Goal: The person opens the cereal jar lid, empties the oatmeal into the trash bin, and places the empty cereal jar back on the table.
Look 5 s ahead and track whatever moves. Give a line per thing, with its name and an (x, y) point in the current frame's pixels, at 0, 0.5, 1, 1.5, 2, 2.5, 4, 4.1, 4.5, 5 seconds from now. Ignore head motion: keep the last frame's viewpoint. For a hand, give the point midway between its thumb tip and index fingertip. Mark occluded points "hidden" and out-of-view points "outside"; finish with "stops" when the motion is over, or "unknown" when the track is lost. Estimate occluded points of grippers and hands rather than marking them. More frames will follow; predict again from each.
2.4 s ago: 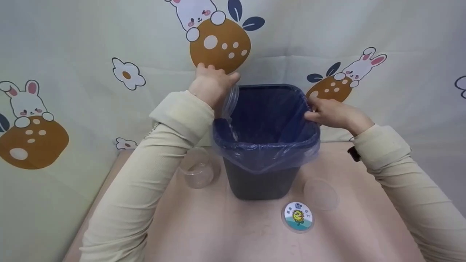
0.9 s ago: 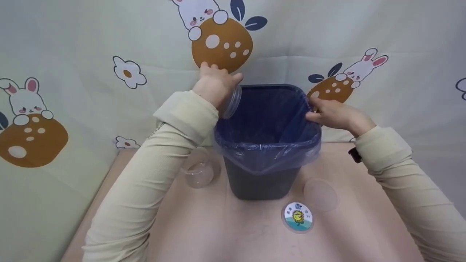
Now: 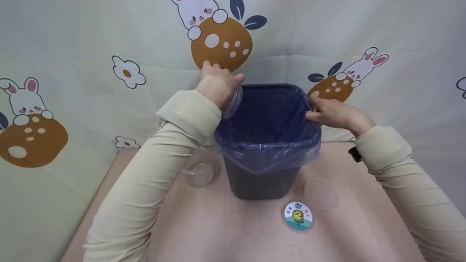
clear plastic cereal jar: (222, 95) (222, 94) (223, 94) (223, 94) (223, 92) (221, 89) (241, 99) (240, 97) (240, 93) (224, 88)
left hand: (226, 97) (225, 96) (228, 95) (231, 92) (231, 94) (243, 95) (249, 79) unknown

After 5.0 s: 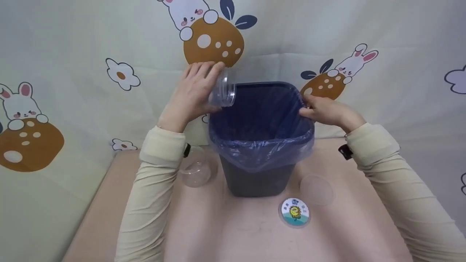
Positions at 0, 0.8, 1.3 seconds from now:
clear plastic cereal jar: (217, 87) (189, 121) (198, 164)
left hand: (219, 91) (189, 122) (194, 160)

